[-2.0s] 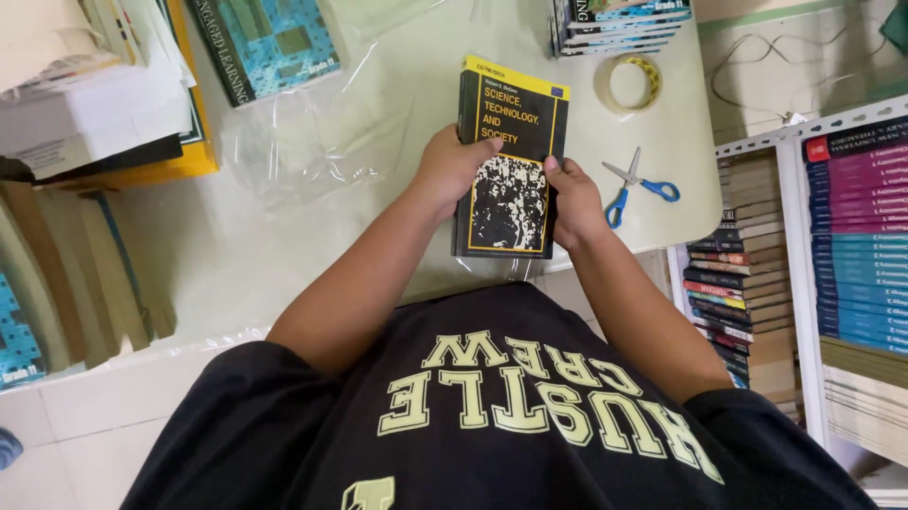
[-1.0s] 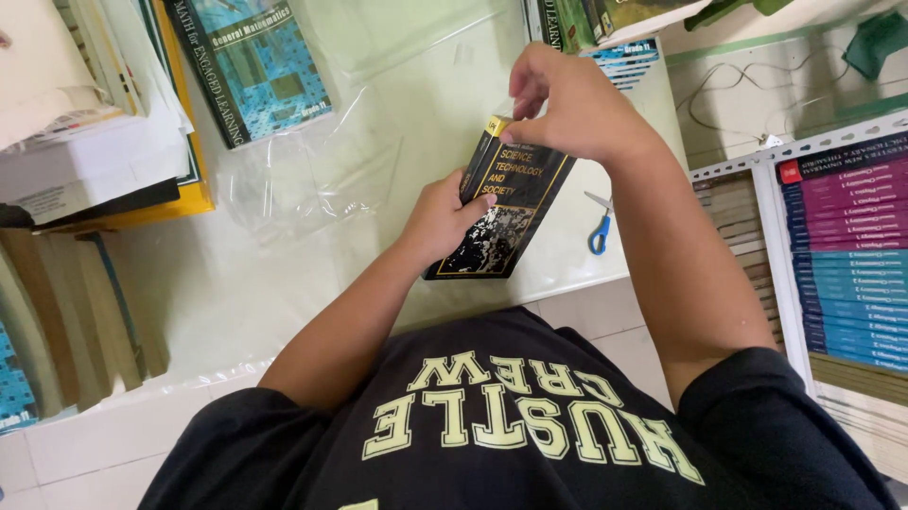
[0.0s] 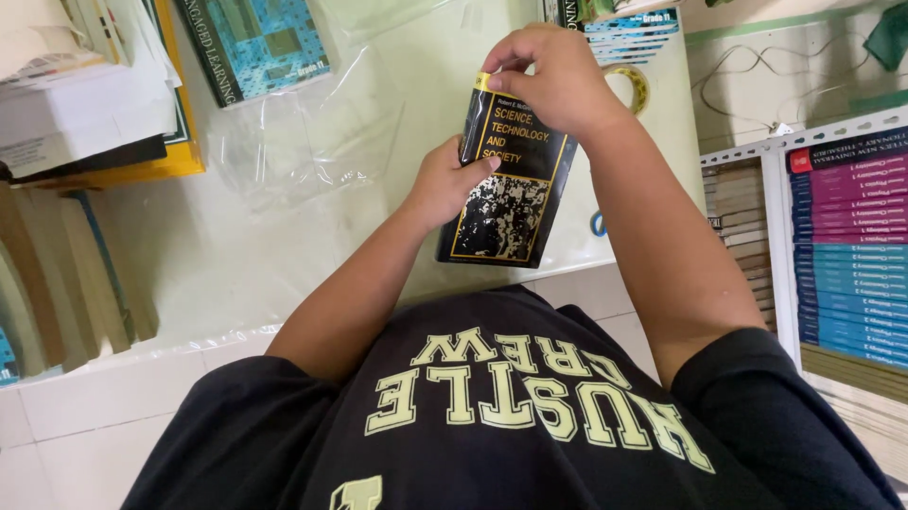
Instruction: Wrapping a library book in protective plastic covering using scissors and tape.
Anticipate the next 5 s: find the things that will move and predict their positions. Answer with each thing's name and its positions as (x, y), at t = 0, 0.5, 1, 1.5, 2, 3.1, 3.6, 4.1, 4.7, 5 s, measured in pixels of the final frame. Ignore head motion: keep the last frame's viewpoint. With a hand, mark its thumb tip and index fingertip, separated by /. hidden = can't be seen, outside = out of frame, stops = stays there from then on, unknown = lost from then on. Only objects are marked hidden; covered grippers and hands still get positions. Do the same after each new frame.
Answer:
black and yellow book in clear plastic cover: (506, 173) (510, 177) (483, 126) (481, 133) (493, 160) (494, 172) (507, 168) (498, 171) (493, 176) (490, 176)
left hand: (494, 160)/(488, 156) (496, 162)/(491, 157) (456, 109)/(460, 105) (462, 116)/(468, 113) (472, 153)/(478, 144) (473, 162)/(479, 157) (486, 164)/(492, 160) (477, 164)/(485, 158) (473, 171)/(472, 161) (477, 185)/(454, 156)
right hand: (491, 85)/(491, 68) (490, 87)/(489, 72) (529, 118)/(539, 84) (516, 129)/(533, 94) (522, 160)/(538, 128) (520, 178)/(521, 154) (546, 157)/(543, 135) (531, 158)/(534, 141) (523, 161)/(527, 149) (516, 163)/(521, 153)

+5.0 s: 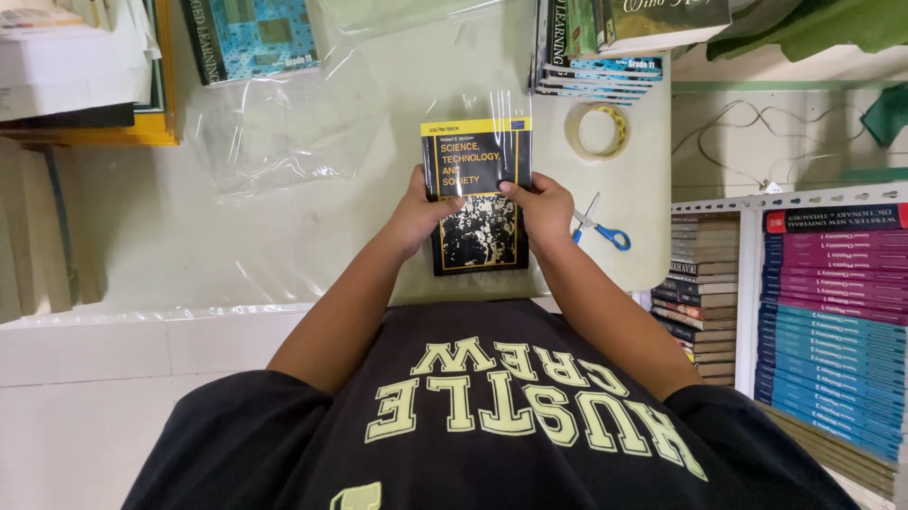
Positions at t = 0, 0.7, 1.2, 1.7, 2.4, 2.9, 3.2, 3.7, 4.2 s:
black and yellow book in clear plastic cover: (477, 194) (470, 193) (450, 184) (452, 185) (448, 188) (453, 158) (456, 157) (451, 165) (477, 185)
left hand: (463, 200)/(443, 169) (445, 196)/(419, 152) (487, 234)/(464, 179) (490, 227)/(466, 176) (476, 222)/(464, 192) (411, 126)/(415, 108) (405, 110)/(390, 64) (480, 218)/(494, 204) (501, 239)/(521, 222)
right hand: (503, 186)/(508, 176) (507, 195)/(503, 194) (492, 194)/(491, 200) (503, 196)/(487, 189) (497, 199)/(491, 198) (526, 212)/(525, 209) (521, 223)/(519, 224) (517, 233)/(514, 234) (556, 244)/(560, 254)

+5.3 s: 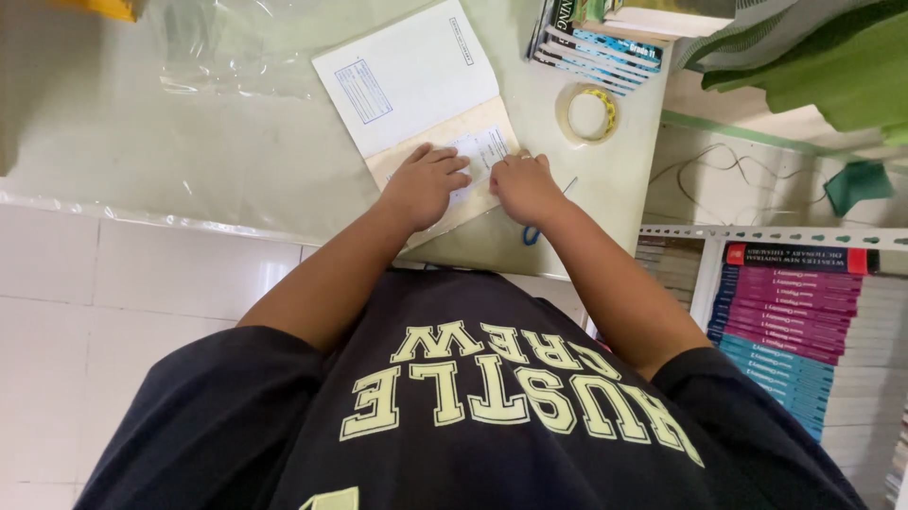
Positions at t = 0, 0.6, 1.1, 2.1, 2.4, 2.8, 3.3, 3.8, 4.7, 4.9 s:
black and yellow book in clear plastic cover: (426, 127) (431, 127) (431, 127) (432, 126) (432, 127) (431, 127) (431, 127) (435, 143) (438, 146) (459, 174)
left hand: (443, 188)/(465, 182) (451, 185)/(466, 185) (451, 191)/(469, 178) (463, 206)/(469, 182) (462, 206)/(468, 186) (455, 206)/(468, 186) (449, 202)/(471, 185) (441, 152)/(448, 144) (379, 100)/(358, 85) (422, 168)/(410, 138)
right hand: (495, 191)/(499, 190) (486, 204)/(486, 196) (482, 192)/(483, 189) (479, 192)/(487, 176) (473, 199)/(486, 163) (479, 196)/(490, 155) (495, 182)/(496, 155) (471, 230)/(468, 218) (462, 234)/(464, 235) (457, 237)/(460, 234)

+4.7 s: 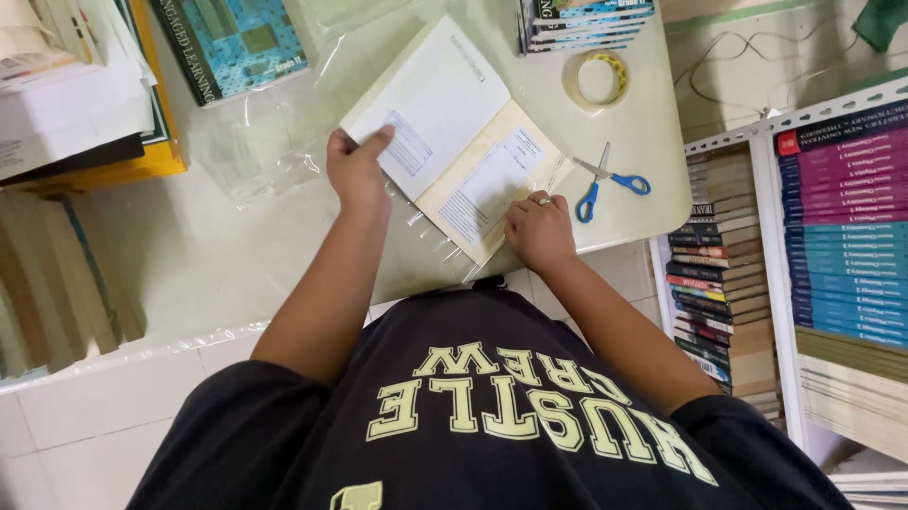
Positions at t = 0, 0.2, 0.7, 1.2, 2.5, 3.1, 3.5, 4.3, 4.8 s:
black and yellow book in clear plastic cover: (457, 149) (486, 168) (500, 191) (503, 184) (532, 183) (527, 176) (526, 177) (515, 175) (508, 181)
left hand: (389, 132)/(367, 125) (448, 178)/(427, 156) (481, 276)/(495, 230) (475, 187)/(459, 146) (521, 147)/(510, 119) (517, 130)/(504, 88) (516, 131)/(504, 89) (489, 114)/(481, 98) (483, 116)/(481, 104)
right hand: (511, 221)/(513, 221) (507, 226)/(509, 221) (546, 248)/(542, 243) (537, 199)/(569, 171) (538, 97)/(524, 91) (524, 88)/(522, 83) (522, 86)/(523, 84) (522, 100)/(517, 89) (517, 102)/(514, 91)

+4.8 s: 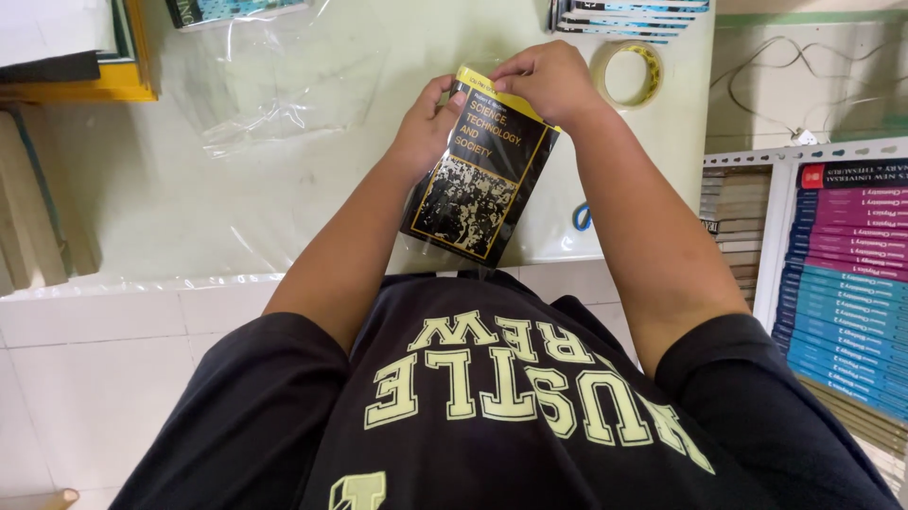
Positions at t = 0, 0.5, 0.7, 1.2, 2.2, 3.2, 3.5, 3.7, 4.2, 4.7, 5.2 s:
black and yellow book in clear plastic cover: (480, 170) (477, 162) (481, 143) (475, 147) (474, 160) (464, 161) (460, 159) (463, 158) (459, 157) (465, 161) (466, 160)
left hand: (461, 96)/(463, 82) (467, 110)/(462, 87) (447, 92)/(446, 73) (443, 99)/(426, 109) (453, 124)/(419, 110) (417, 70)/(419, 72) (418, 67)/(417, 66) (421, 64)/(418, 65) (416, 71)/(416, 68) (419, 79)/(418, 72) (417, 75)/(417, 77)
right hand: (498, 88)/(497, 74) (515, 85)/(554, 44) (523, 134)/(539, 112) (513, 134)/(503, 144) (506, 140)/(522, 171) (457, 125)/(455, 109) (450, 116)/(453, 90) (439, 94)/(446, 71) (436, 94)/(427, 67) (439, 100)/(429, 71) (444, 104)/(444, 69)

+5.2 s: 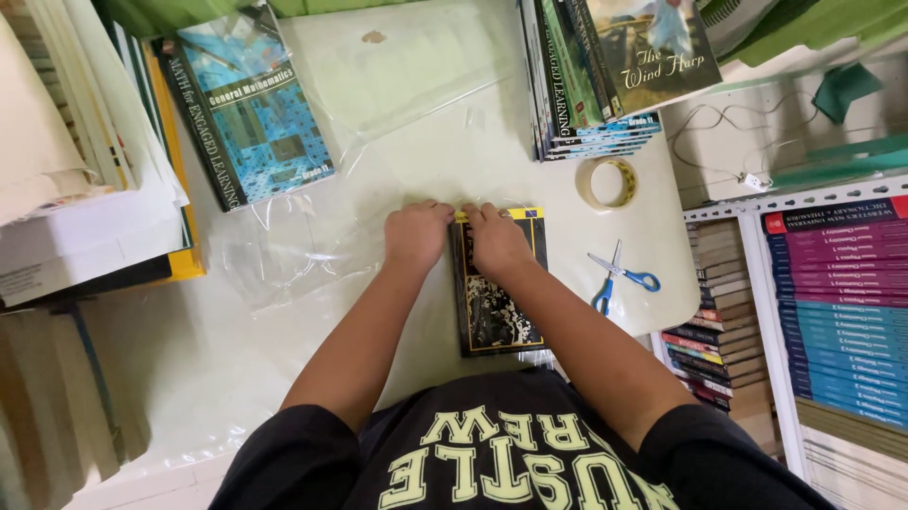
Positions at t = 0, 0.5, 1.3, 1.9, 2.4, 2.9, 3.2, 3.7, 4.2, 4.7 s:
black and yellow book in clear plastic cover: (502, 280) (503, 281) (500, 278) (500, 278) (497, 282) (498, 288) (497, 284) (483, 271) (472, 270) (434, 296)
left hand: (448, 216)/(448, 216) (440, 217)/(439, 212) (437, 217)/(438, 219) (443, 214)/(446, 210) (439, 222)/(449, 211) (441, 213)/(444, 215) (441, 215)/(445, 215) (449, 252)/(425, 217) (456, 250)/(429, 207) (458, 276)/(479, 250)
right hand: (474, 234)/(471, 205) (459, 202)/(450, 195) (449, 205)/(448, 201) (471, 206)/(462, 203) (465, 213)/(463, 209) (461, 223)/(454, 221) (472, 236)/(457, 227) (501, 265)/(527, 226) (494, 276)/(525, 246) (522, 307)/(530, 266)

